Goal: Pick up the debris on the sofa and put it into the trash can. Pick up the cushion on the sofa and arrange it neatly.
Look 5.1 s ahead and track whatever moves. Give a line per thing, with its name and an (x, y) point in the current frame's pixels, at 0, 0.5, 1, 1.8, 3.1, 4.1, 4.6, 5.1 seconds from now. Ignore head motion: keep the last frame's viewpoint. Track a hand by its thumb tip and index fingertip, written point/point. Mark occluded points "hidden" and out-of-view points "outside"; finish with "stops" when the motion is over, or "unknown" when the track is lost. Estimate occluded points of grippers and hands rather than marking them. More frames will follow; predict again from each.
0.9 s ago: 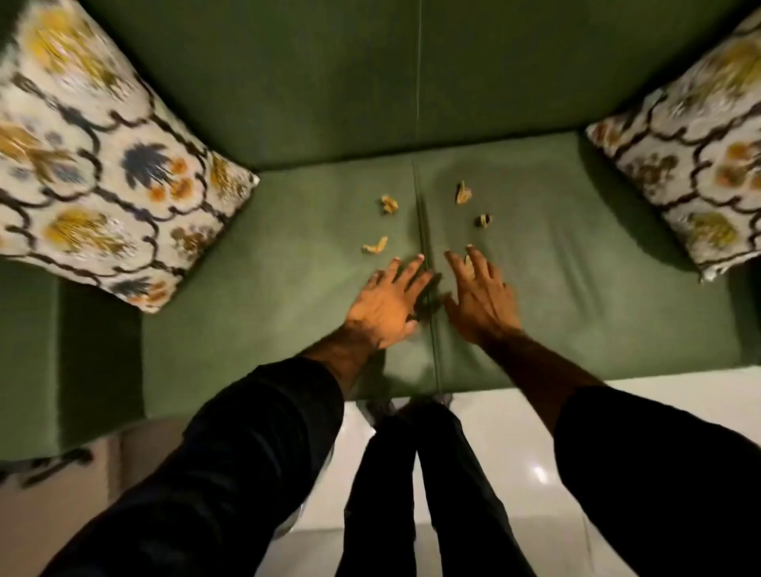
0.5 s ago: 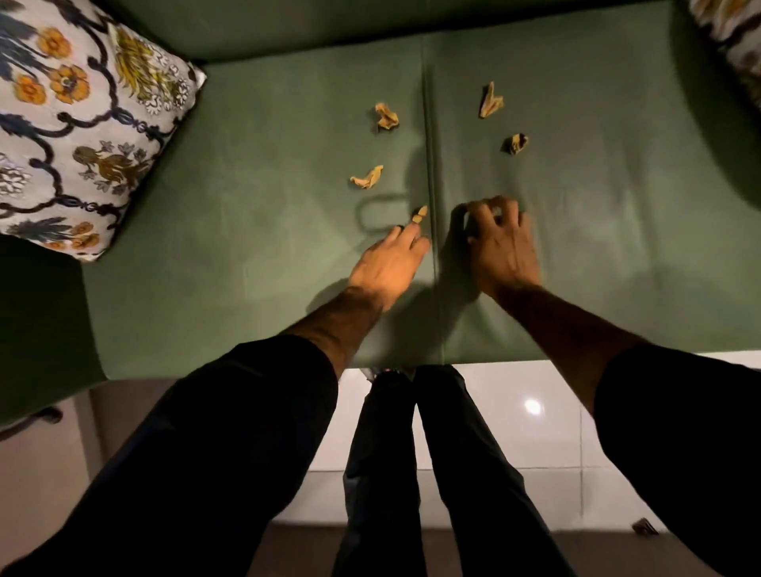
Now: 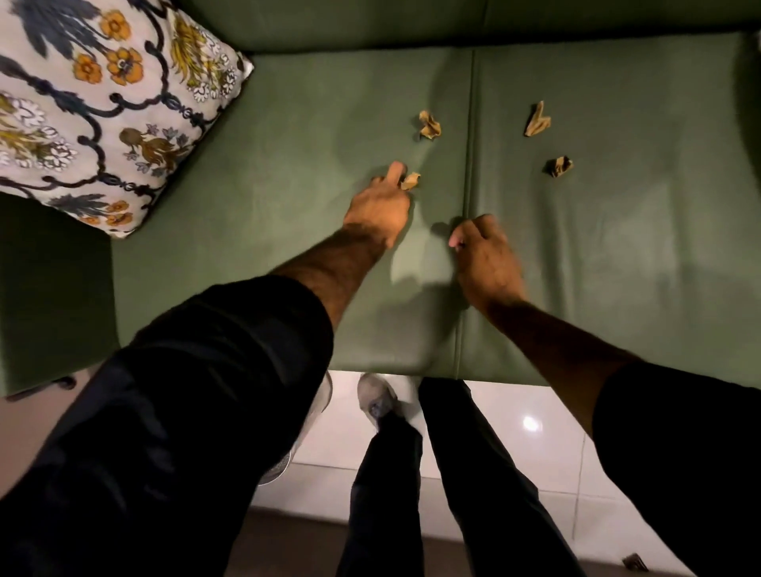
curved yellow dried scrap: (408, 181) (325, 307) (214, 452) hidden hidden hidden hidden hidden
white floral cushion: (101, 95) (101, 95) (101, 95) (101, 95) (101, 95) (101, 95) outside outside
left hand: (391, 205)/(401, 181) (326, 330)/(333, 307) (246, 479)/(225, 445) (402, 218)/(400, 200) (240, 459)/(246, 445) (171, 403)/(159, 381) (35, 127)/outside (180, 46)/(135, 19)
right hand: (464, 248)/(456, 244) (375, 345)/(369, 342) (256, 469)/(253, 435) (515, 215)/(529, 180) (267, 435)/(266, 435) (234, 291)/(238, 259) (135, 99)/(158, 5) (307, 102)/(369, 17)

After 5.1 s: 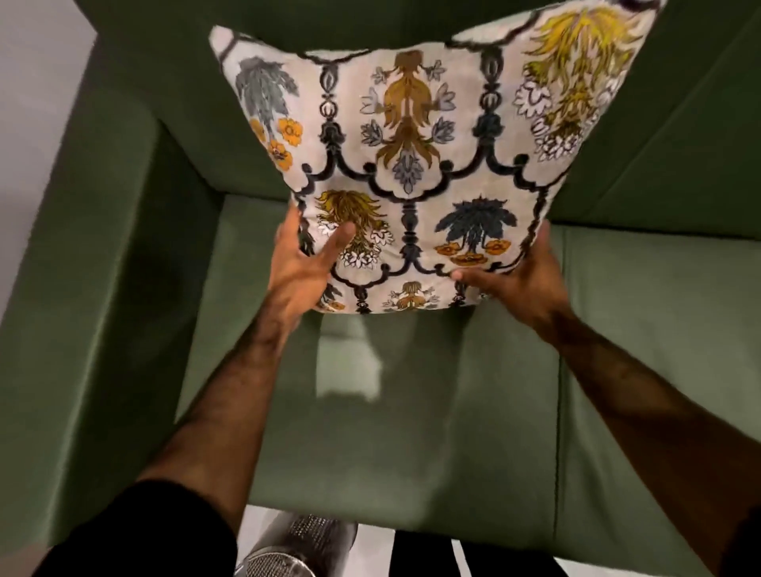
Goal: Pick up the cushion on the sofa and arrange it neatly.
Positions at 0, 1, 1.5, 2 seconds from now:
white floral cushion: (410, 167) outside stops
left hand: (357, 225)/(305, 192) outside outside (753, 303)/(689, 230)
right hand: (453, 275)/(505, 211) outside unknown

